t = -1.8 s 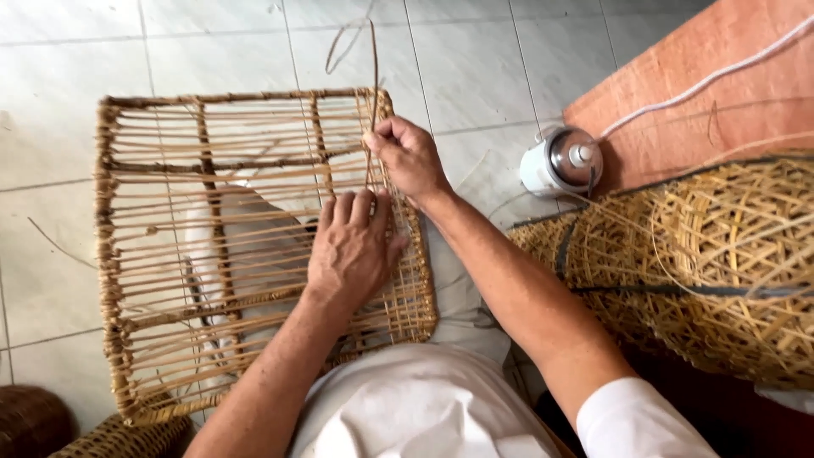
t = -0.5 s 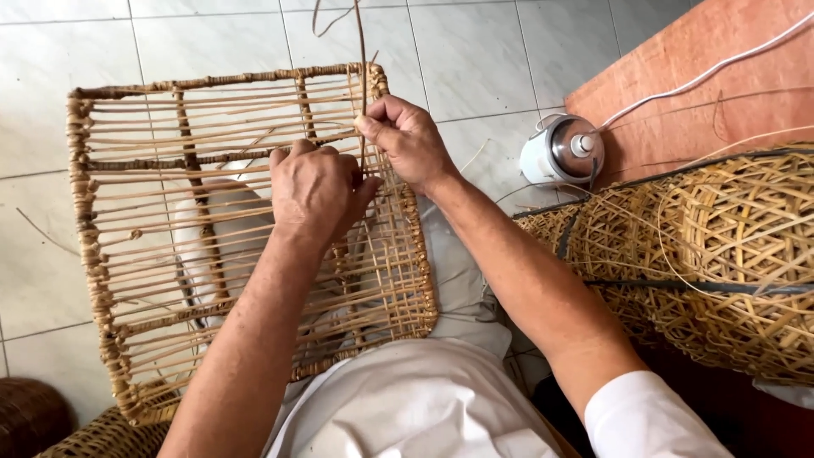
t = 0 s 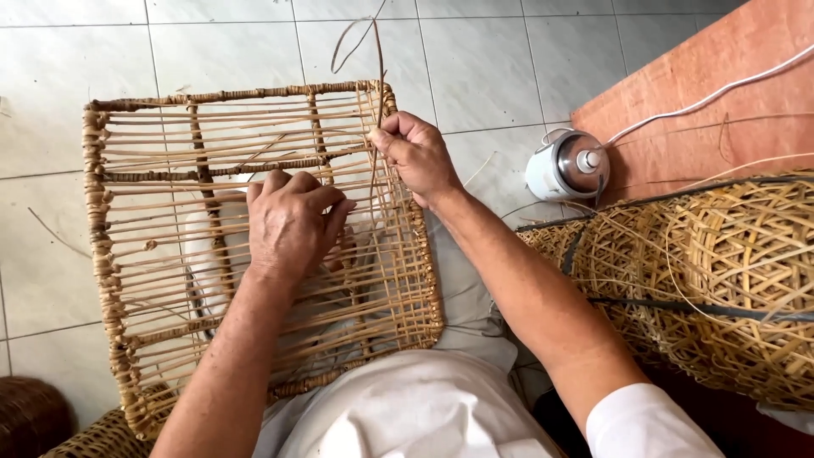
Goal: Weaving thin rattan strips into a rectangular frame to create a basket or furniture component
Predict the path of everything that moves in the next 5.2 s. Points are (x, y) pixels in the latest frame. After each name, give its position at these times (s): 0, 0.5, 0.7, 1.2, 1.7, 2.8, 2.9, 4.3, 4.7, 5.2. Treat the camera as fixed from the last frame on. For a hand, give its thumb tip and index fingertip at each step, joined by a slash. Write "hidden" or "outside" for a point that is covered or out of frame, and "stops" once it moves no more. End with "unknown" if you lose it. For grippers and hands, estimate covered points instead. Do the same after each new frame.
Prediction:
rectangular rattan frame: (258, 252) (260, 245) (262, 250) (259, 232) (257, 223) (255, 228) (253, 229) (262, 242) (267, 248) (263, 250)
long thin rattan strip: (382, 76) (369, 75) (363, 89) (359, 81) (365, 77) (332, 78) (328, 77) (351, 120) (356, 130) (358, 140)
left hand: (346, 203)/(336, 202) (372, 178)/(365, 175) (372, 181)/(369, 177) (375, 164)/(369, 160) (379, 159)/(373, 156) (363, 156)/(356, 150) (362, 154)/(354, 151) (381, 295)/(382, 275) (391, 301)/(385, 277) (388, 318)/(383, 277)
right hand: (371, 132)/(376, 141) (364, 133)/(367, 139) (396, 151)/(398, 129) (374, 220)/(403, 153) (386, 206)/(405, 153) (391, 188)/(393, 173) (393, 182)/(392, 173) (402, 208)/(397, 169) (393, 213)/(389, 170) (392, 212)/(390, 173)

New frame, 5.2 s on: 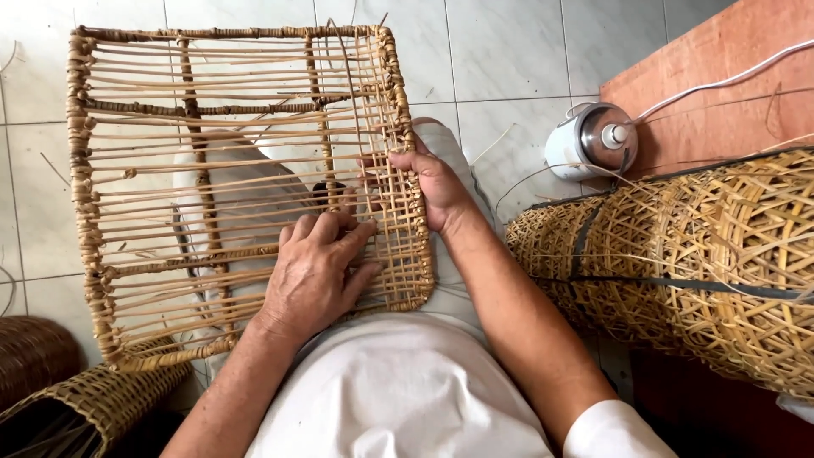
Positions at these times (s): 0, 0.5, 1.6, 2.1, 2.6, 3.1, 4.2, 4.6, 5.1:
rectangular rattan frame: (248, 191) (255, 194) (258, 204) (259, 202) (259, 203) (260, 200) (261, 190) (253, 216) (272, 212)
long thin rattan strip: (348, 74) (349, 75) (348, 44) (343, 40) (343, 43) (340, 23) outside (348, 43) (329, 79)
left hand: (376, 271)/(372, 227) (376, 269)/(374, 227) (356, 170)/(357, 139) (355, 165)/(362, 141) (357, 165)/(358, 138) (335, 93)/(356, 87) outside (235, 74)/(219, 80) (143, 98)/(147, 142)
right hand: (388, 161)/(389, 121) (393, 159)/(393, 127) (395, 161)/(394, 130) (391, 145)/(386, 132) (392, 144)/(388, 132) (393, 143)/(388, 125) (354, 97)/(356, 99) (344, 130)/(350, 141) (371, 113)/(389, 83)

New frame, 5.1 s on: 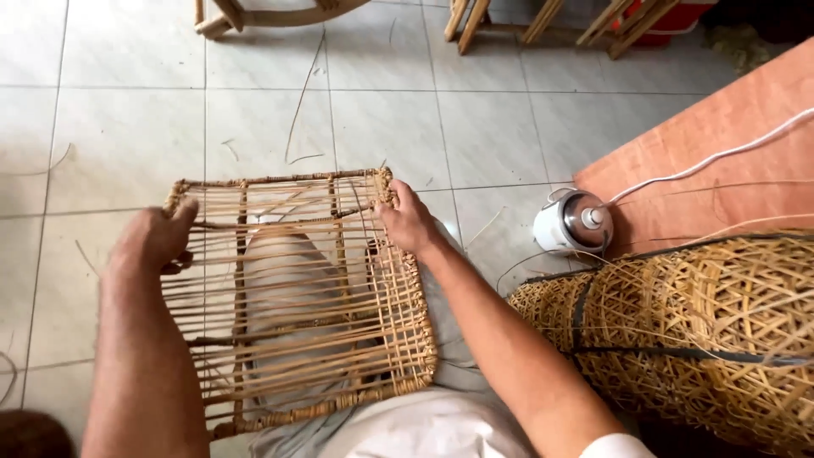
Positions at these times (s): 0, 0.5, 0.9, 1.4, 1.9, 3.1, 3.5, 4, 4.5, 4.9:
rectangular rattan frame: (290, 295) (297, 281) (297, 281) (300, 284) (308, 270) (299, 276) stops
long thin rattan strip: (350, 184) (380, 142) (380, 142) (372, 110) (372, 99) (276, 108) (401, 152) (229, 1) (303, 145) (390, 180)
left hand: (190, 203)/(185, 238) (156, 204)/(165, 193) (179, 202)/(118, 176) (357, 166)/(381, 151) (294, 51)/(293, 56) (391, 172)/(420, 149) (279, 97)/(280, 98) unknown
right hand: (382, 207)/(395, 182) (423, 209)/(421, 174) (435, 203)/(429, 178) (375, 183)/(390, 184) (423, 176)/(422, 173) (491, 197)/(486, 137) (533, 217)/(513, 231) (475, 45)/(479, 64) (461, 96)/(459, 3) (418, 185)/(406, 192)

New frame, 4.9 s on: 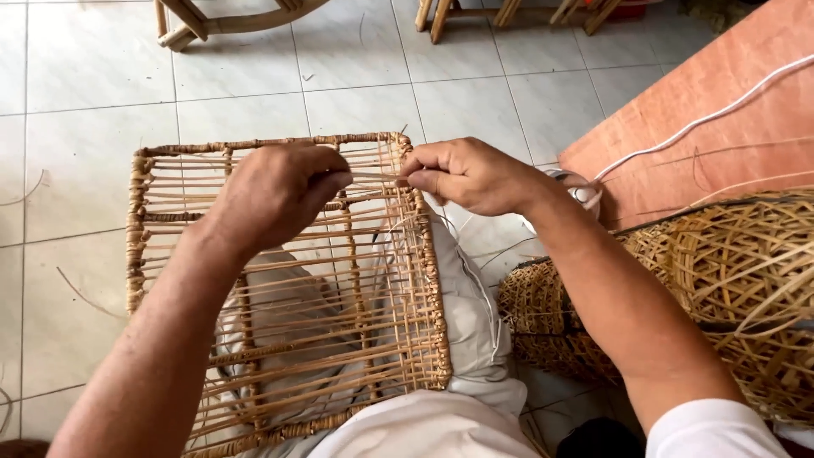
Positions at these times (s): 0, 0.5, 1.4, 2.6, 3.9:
long thin rattan strip: (376, 177) (378, 231) (385, 231) (406, 245) (396, 242)
left hand: (342, 183)/(343, 180) (348, 229)/(343, 229) (350, 232)/(348, 236) (366, 213)/(363, 214) (359, 212)/(362, 206)
right hand: (408, 179)/(396, 187) (412, 233)/(403, 235) (418, 221)/(410, 227) (436, 276)/(426, 261) (421, 274)/(407, 255)

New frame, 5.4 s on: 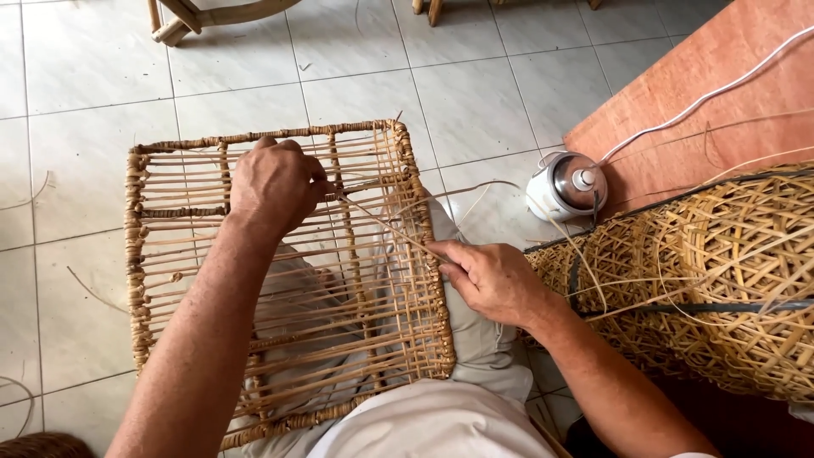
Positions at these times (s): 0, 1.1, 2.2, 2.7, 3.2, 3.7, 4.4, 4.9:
long thin rattan strip: (388, 226) (378, 243) (379, 251) (379, 245) (378, 246) (376, 238) (379, 243) (379, 246)
left hand: (319, 185)/(317, 184) (341, 179)/(334, 182) (344, 195)/(343, 181) (349, 197)/(326, 199) (347, 186)/(332, 187) (331, 176)/(335, 169) (338, 179)/(329, 171) (331, 179)/(322, 171)
right hand: (449, 270)/(430, 252) (412, 293)/(397, 263) (421, 318)/(405, 284) (425, 319)/(410, 284) (419, 313)/(404, 276) (430, 319)/(412, 280) (440, 329)/(419, 289) (441, 335)/(420, 296)

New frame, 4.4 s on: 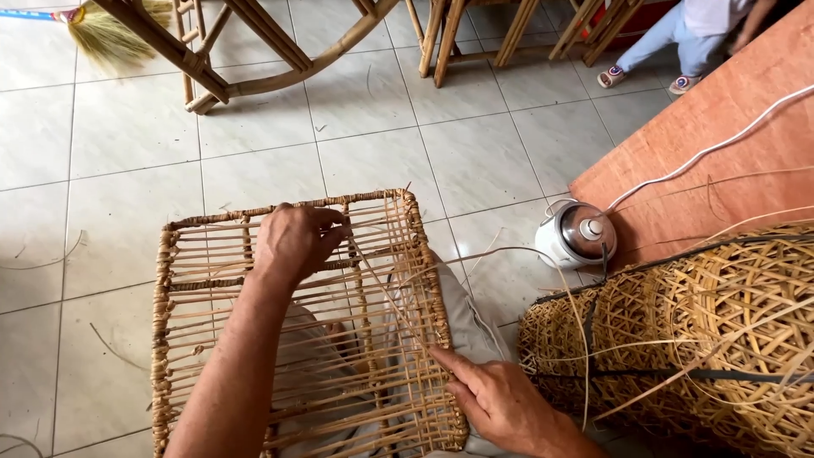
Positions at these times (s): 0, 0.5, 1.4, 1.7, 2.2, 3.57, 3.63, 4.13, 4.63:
long thin rattan strip: (388, 295) (388, 298) (378, 284) (378, 282) (382, 285) (362, 288) (361, 291) (367, 283) (335, 242)
left hand: (346, 230)/(337, 221) (340, 230)/(331, 222) (338, 202)/(333, 209) (335, 211)/(323, 206) (343, 221)/(338, 207) (310, 202)/(297, 212) (310, 207)/(305, 205) (343, 204)/(333, 206) (136, 57)/(130, 80)
right hand: (452, 386)/(429, 344) (453, 393)/(430, 351) (432, 366)/(416, 326) (438, 369)/(418, 329) (445, 374)/(426, 336) (441, 383)/(417, 346) (438, 385)/(416, 349) (441, 370)/(419, 338) (450, 362)/(428, 325)

